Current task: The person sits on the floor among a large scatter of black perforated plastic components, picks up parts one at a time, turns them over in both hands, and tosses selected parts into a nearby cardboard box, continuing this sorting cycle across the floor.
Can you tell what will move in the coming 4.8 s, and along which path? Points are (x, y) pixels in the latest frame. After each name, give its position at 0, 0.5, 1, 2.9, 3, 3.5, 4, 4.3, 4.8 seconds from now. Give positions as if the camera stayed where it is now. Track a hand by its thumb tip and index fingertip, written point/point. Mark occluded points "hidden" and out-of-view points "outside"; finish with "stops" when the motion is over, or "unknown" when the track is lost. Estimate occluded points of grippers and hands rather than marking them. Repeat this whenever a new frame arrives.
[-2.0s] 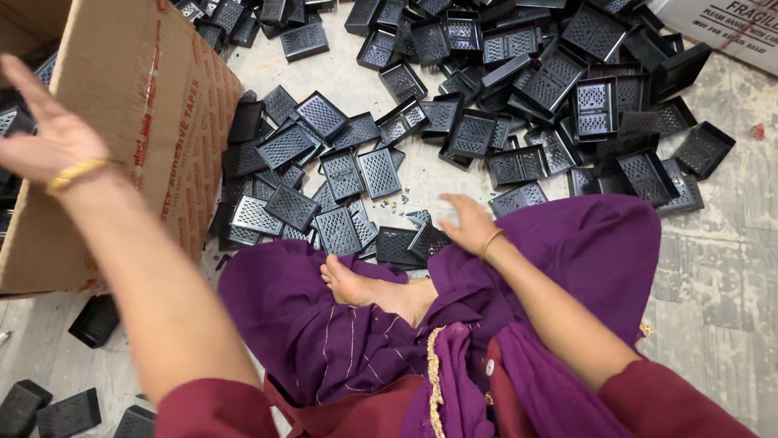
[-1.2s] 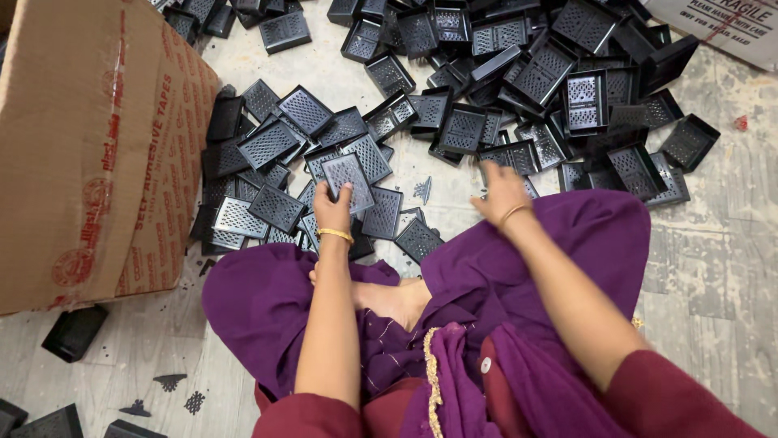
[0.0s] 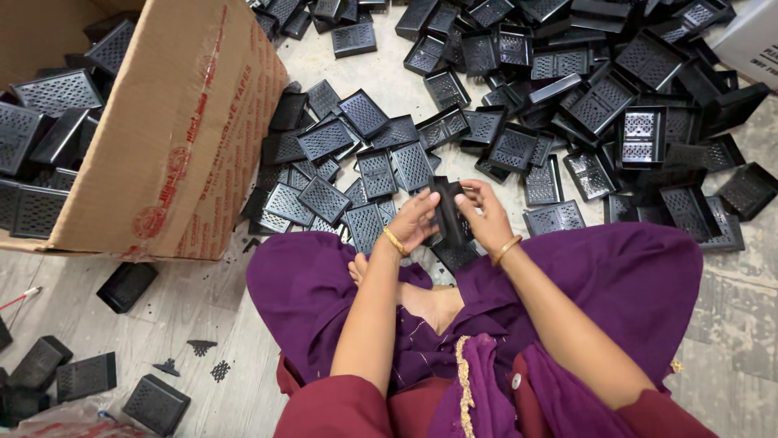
black perforated plastic lid: (440, 212) (446, 203) (448, 205) (45, 170) stops
black perforated plastic tray: (455, 213) (452, 202) (454, 205) (47, 179) stops
black perforated plastic lid: (377, 175) (377, 175) (377, 175) (377, 175) (377, 175) (391, 176) (403, 172) (420, 176) (400, 176)
black perforated plastic tray: (554, 219) (554, 219) (554, 219) (542, 219) (543, 220) (541, 218) (551, 205) (523, 188) (502, 190)
left hand: (434, 197)/(442, 191) (442, 200)/(448, 186) (443, 201)/(446, 187) (337, 132)/(308, 96) (396, 169)/(369, 137) (398, 202)/(396, 193) (416, 198)/(404, 195) (426, 194)/(413, 192) (377, 178)/(378, 168)
right hand: (459, 201)/(465, 180) (453, 205)/(456, 175) (457, 210)/(456, 179) (538, 221)/(560, 193) (537, 225)/(557, 197) (537, 227)/(553, 193) (564, 192)/(575, 186) (554, 189)/(560, 180) (526, 203)/(513, 193)

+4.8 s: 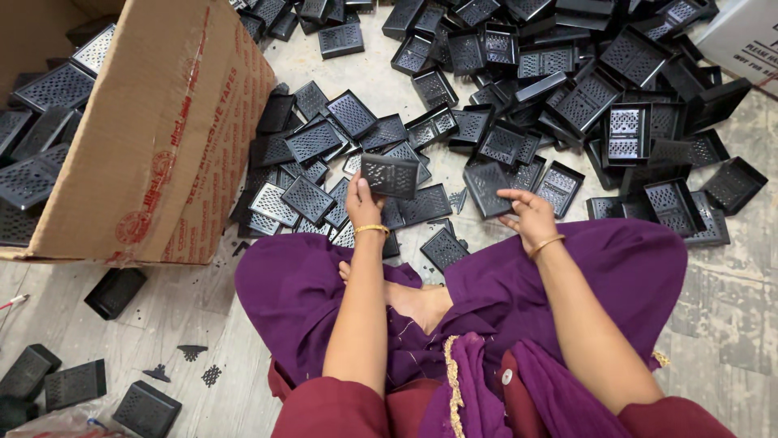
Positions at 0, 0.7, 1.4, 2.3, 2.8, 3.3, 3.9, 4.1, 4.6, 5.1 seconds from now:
black perforated plastic lid: (389, 176) (433, 205) (438, 202) (437, 201) (397, 160) hidden hidden hidden hidden hidden
black perforated plastic tray: (489, 189) (493, 198) (451, 206) (443, 200) (403, 159) hidden hidden hidden hidden hidden
black perforated plastic lid: hidden (386, 212) (386, 212) (386, 212) (386, 212) (386, 212) (379, 192) (383, 189) (404, 190) (422, 198)
black perforated plastic tray: hidden hidden (505, 142) (505, 142) (505, 142) (505, 142) (497, 133) (494, 131) (507, 160) (431, 197)
left hand: (365, 179)/(366, 169) (424, 214)/(420, 193) (430, 192)/(428, 197) (433, 195)/(434, 187) (352, 148)/(363, 135) (359, 178)/(331, 157) (371, 190)/(365, 162) (359, 184)/(362, 160) (383, 176)/(388, 165) (414, 192)/(420, 177)
right hand: (514, 201)/(501, 192) (486, 231)/(509, 206) (445, 234)/(458, 193) (442, 229)/(453, 193) (466, 223)/(476, 191) (465, 221)/(480, 196) (471, 166)/(474, 120) (461, 157)/(466, 125) (496, 188)/(528, 154) (440, 218)/(440, 186)

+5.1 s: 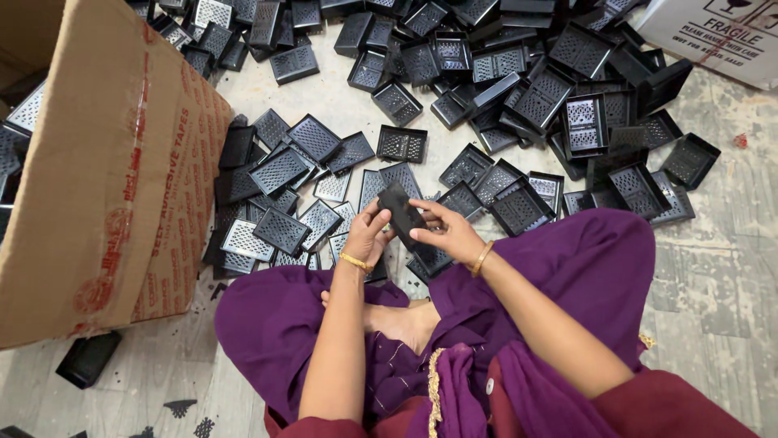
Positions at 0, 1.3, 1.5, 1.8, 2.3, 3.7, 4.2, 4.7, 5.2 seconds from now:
black perforated plastic lid: (395, 218) (388, 202) (143, 108) hidden hidden hidden hidden hidden hidden
black perforated plastic tray: (404, 215) (391, 200) (150, 103) hidden hidden hidden hidden hidden hidden
black perforated plastic lid: hidden hidden (356, 246) (356, 246) (369, 247) (385, 242) (381, 230) (397, 216) (405, 222)
black perforated plastic tray: (459, 202) (459, 202) (459, 202) (459, 202) (459, 202) (451, 215) (450, 213) (415, 216) (411, 218)
left hand: (387, 212)/(391, 195) (371, 196)/(367, 191) (67, 143)/(87, 131) (51, 169)/(89, 126) (344, 226)/(338, 211) (379, 227)/(378, 211) (368, 219)/(364, 208) (382, 209)/(388, 205) (389, 210)/(399, 204)
right hand: (415, 235)/(412, 202) (432, 238)/(434, 204) (474, 210)/(479, 181) (481, 211)/(487, 187) (494, 206)/(483, 181) (451, 241)/(462, 196) (444, 238)/(461, 195) (409, 244)/(423, 197) (419, 238)/(413, 202)

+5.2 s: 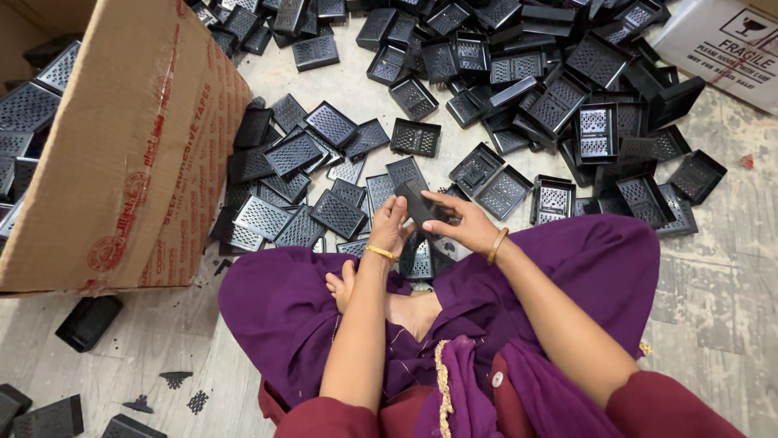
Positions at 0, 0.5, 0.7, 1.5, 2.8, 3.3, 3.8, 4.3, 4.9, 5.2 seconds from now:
black perforated plastic lid: (338, 214) (338, 214) (338, 214) (360, 198) (400, 199) (412, 206) hidden hidden hidden hidden
black perforated plastic tray: (452, 201) (452, 201) (452, 201) (455, 196) (402, 186) (420, 197) hidden hidden hidden hidden
black perforated plastic lid: hidden hidden hidden hidden hidden hidden hidden (306, 191) (392, 203) (393, 211)
black perforated plastic tray: (553, 200) (553, 200) (553, 200) (553, 200) (553, 200) (553, 200) (557, 192) (556, 198) (476, 159) (475, 168)
left hand: (400, 199)/(409, 195) (393, 197)/(405, 188) (392, 188)/(395, 186) (367, 210)/(340, 193) (388, 193)/(386, 174) (400, 201)/(397, 187) (9, 145)/(60, 100) (312, 199)/(297, 196) (383, 210)/(376, 178) (372, 197)/(379, 176)
right hand: (428, 227)/(424, 192) (431, 230)/(432, 203) (437, 227)/(441, 198) (461, 234)/(426, 208) (409, 233)/(417, 193) (428, 224)/(430, 193) (512, 189)/(526, 166) (541, 177)/(563, 166) (488, 182)/(488, 172) (492, 186)/(501, 161)

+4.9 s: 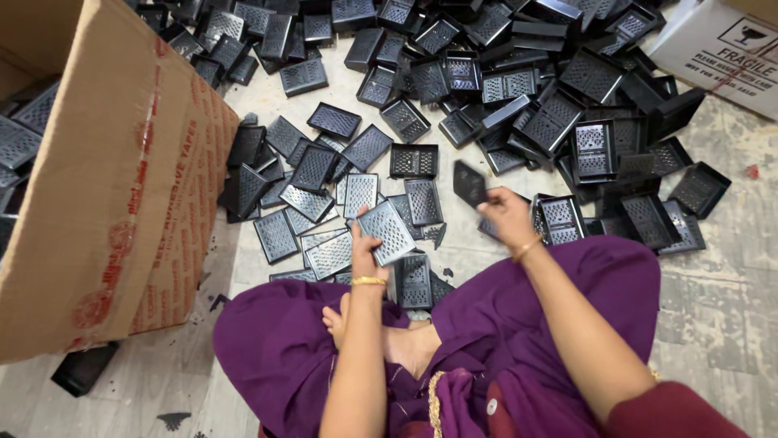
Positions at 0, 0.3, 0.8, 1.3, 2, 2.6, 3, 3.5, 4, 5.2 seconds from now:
black perforated plastic lid: (385, 232) (387, 241) (411, 244) (414, 243) (377, 215) hidden hidden hidden hidden hidden
black perforated plastic tray: (470, 184) (469, 196) (436, 230) (423, 245) (384, 217) hidden hidden hidden hidden hidden
black perforated plastic tray: (503, 215) (503, 215) (503, 215) (503, 215) (503, 215) (504, 216) (458, 232) (452, 246) (440, 237) (429, 241)
left hand: (376, 240)/(368, 207) (365, 229)/(372, 205) (406, 238)/(403, 215) (406, 235)/(400, 214) (349, 201)/(359, 198) (372, 205)/(349, 173) (387, 241)/(366, 223) (386, 233)/(369, 233) (422, 246)/(406, 216) (401, 228)/(409, 221)
right hand: (484, 206)/(484, 195) (487, 212)/(496, 185) (435, 256)/(441, 219) (428, 270)/(425, 231) (452, 252)/(458, 218) (486, 242)/(480, 221) (478, 235)/(477, 216) (457, 267)/(454, 227) (440, 260)/(446, 219) (439, 262)/(441, 237)

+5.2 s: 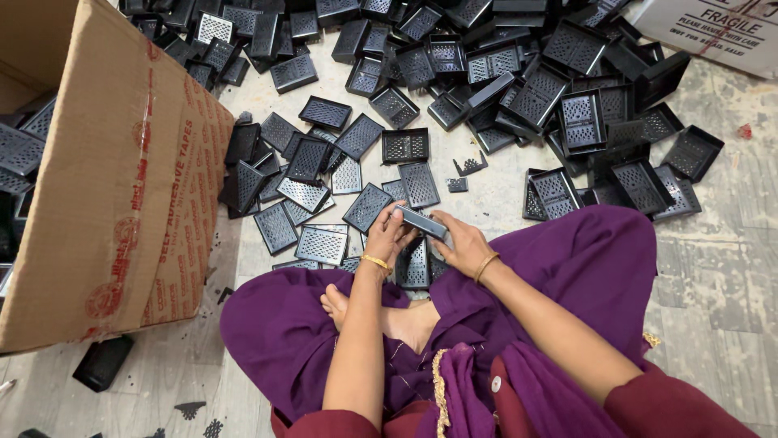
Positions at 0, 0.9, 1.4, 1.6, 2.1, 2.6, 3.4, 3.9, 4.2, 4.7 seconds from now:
black perforated plastic tray: (556, 193) (541, 195) (417, 222) (395, 213) (367, 223) (369, 223) (369, 226) (374, 218) (381, 215) (409, 226)
broken black plastic scraps: hidden hidden hidden (425, 246) (420, 250) (416, 250) (449, 252) (770, 426) hidden hidden
left hand: (395, 211)/(403, 204) (319, 195)/(324, 185) (415, 215)/(407, 196) (383, 208)/(377, 194) (337, 212)/(353, 207) (340, 212)/(353, 209) (341, 212)/(356, 210) (346, 207)/(366, 199) (355, 202)/(371, 193) (397, 213)/(400, 212)
right hand: (434, 240)/(434, 216) (517, 201)/(550, 162) (457, 211)/(462, 181) (439, 225)/(437, 203) (421, 260)/(412, 227) (424, 253)/(413, 242) (445, 239)/(444, 233) (729, 347)/(745, 352) (713, 355)/(724, 351) (426, 229)/(417, 209)

